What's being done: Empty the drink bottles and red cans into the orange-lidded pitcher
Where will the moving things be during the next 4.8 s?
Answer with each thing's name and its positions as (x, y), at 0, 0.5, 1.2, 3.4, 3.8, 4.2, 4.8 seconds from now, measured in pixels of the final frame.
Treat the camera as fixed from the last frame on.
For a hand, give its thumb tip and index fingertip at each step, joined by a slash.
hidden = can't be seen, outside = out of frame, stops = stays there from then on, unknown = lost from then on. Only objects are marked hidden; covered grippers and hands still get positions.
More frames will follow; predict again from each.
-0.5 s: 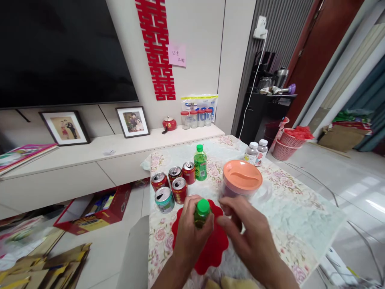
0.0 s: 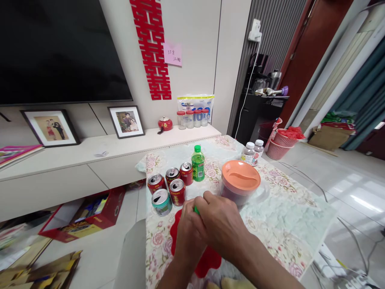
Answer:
green plastic drink bottle: (202, 220) (203, 220) (201, 220) (212, 214) stops
green bottle cap: (197, 210) (234, 236) (250, 233) stops
clear pitcher with orange lid: (239, 184) (239, 184) (239, 184) (248, 204) (250, 202) stops
left hand: (204, 213)/(204, 208) (210, 220)/(202, 205) (214, 222)/(200, 205) (218, 225)/(202, 204) (217, 225)/(202, 204) (216, 225)/(201, 205) (214, 223)/(201, 206)
right hand: (197, 214)/(199, 215) (231, 238)/(225, 234) (267, 195)/(265, 190) (258, 192)/(267, 194) (262, 191)/(272, 193) (258, 189)/(279, 195) (252, 188)/(267, 185)

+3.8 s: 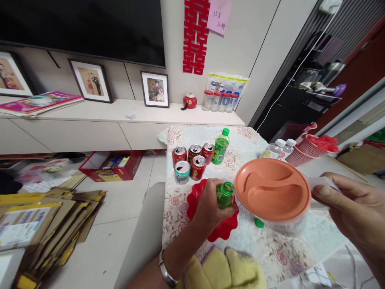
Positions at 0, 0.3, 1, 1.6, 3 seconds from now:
right hand: (309, 188)/(312, 194) (307, 185)/(323, 198) (303, 181)/(311, 185) (301, 178)/(310, 185) (300, 169)/(313, 178)

